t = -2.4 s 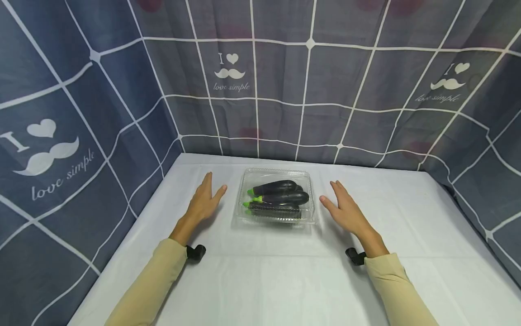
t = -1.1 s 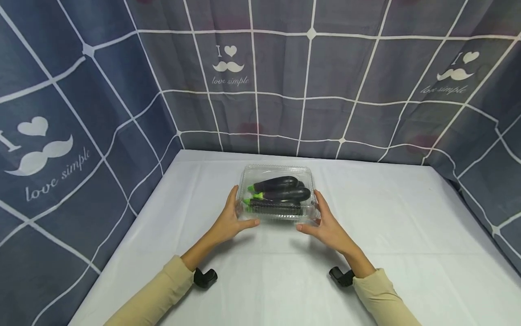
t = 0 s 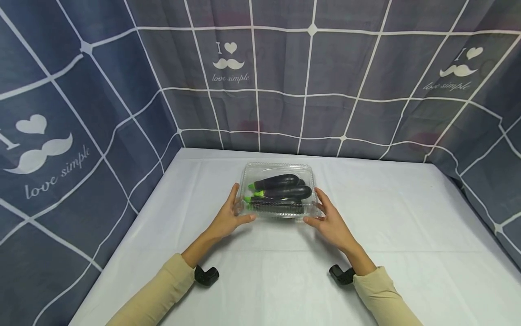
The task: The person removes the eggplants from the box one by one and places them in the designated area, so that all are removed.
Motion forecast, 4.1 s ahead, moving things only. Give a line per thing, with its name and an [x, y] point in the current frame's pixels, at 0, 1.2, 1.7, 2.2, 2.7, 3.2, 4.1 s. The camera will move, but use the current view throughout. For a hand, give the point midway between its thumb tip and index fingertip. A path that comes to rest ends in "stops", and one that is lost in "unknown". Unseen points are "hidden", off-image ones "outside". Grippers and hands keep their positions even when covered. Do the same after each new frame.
right hand: [308, 203] [309, 203] [310, 204] [316, 203] [312, 210] [312, 212] [317, 187]

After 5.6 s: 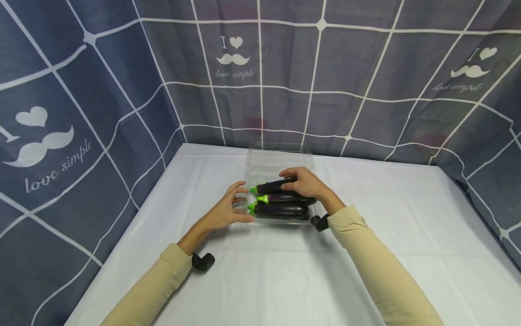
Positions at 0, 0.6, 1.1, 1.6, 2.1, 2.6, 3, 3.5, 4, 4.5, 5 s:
dark purple eggplant: [278, 187] [277, 186] [277, 186] [278, 184] [280, 178] [289, 174] [297, 177] [312, 178] [326, 185] [335, 192] [343, 202]
right hand: [278, 182] [279, 184] [280, 184] [280, 183] [285, 179] [294, 178] [299, 182] [312, 182] [322, 184] [332, 190] [338, 199]

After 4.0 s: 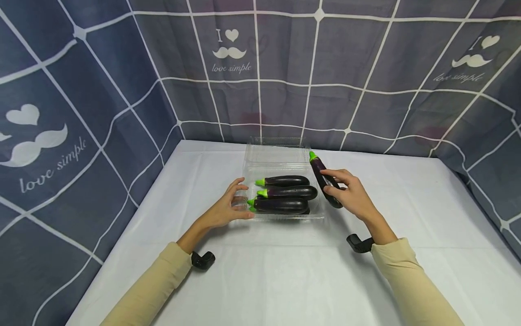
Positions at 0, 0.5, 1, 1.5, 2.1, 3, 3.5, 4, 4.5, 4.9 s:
dark purple eggplant: [325, 180] [334, 187] [342, 196] [347, 203] stops
right hand: [322, 179] [332, 185] [338, 194] [341, 199] [341, 198] [343, 197] [346, 193] [337, 193] [322, 194] [307, 191]

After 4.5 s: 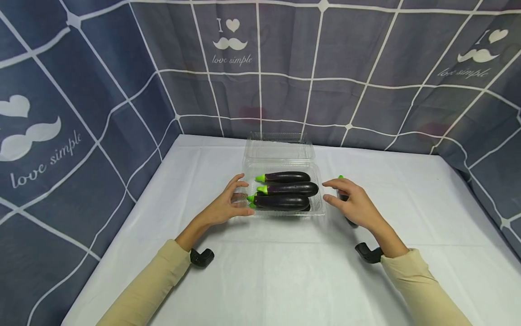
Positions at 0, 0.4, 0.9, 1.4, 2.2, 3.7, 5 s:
dark purple eggplant: [290, 188] [290, 188] [289, 188] [288, 188] [286, 185] [288, 182] [311, 179]
right hand: [323, 192] [308, 188] [295, 187] [286, 184] [285, 185] [286, 181] [305, 179]

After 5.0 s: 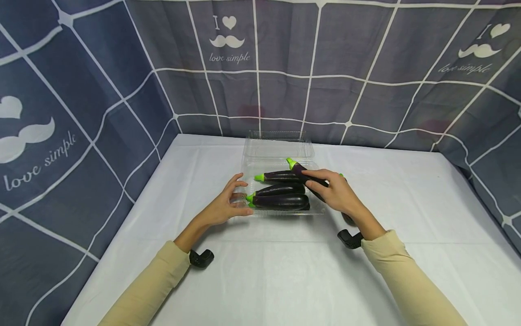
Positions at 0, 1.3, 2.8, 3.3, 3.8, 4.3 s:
dark purple eggplant: [309, 178] [329, 185] [364, 192] [367, 195] [363, 199] [362, 203]
right hand: [303, 178] [325, 184] [362, 190] [366, 193] [363, 196] [360, 198]

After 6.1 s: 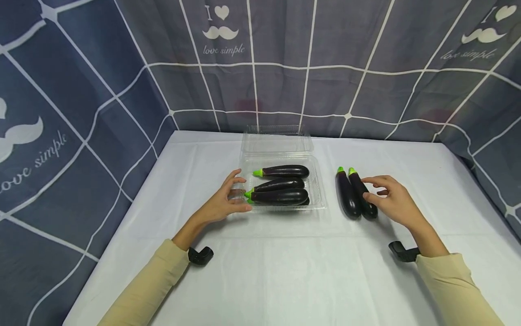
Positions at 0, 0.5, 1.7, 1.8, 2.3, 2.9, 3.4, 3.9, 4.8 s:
dark purple eggplant: [278, 196] [278, 196] [278, 196] [278, 196] [278, 196] [278, 196] [277, 196] [280, 194] [300, 184]
right hand: [363, 187] [346, 187] [305, 200] [302, 200] [285, 201] [275, 198] [275, 199] [279, 197] [296, 194]

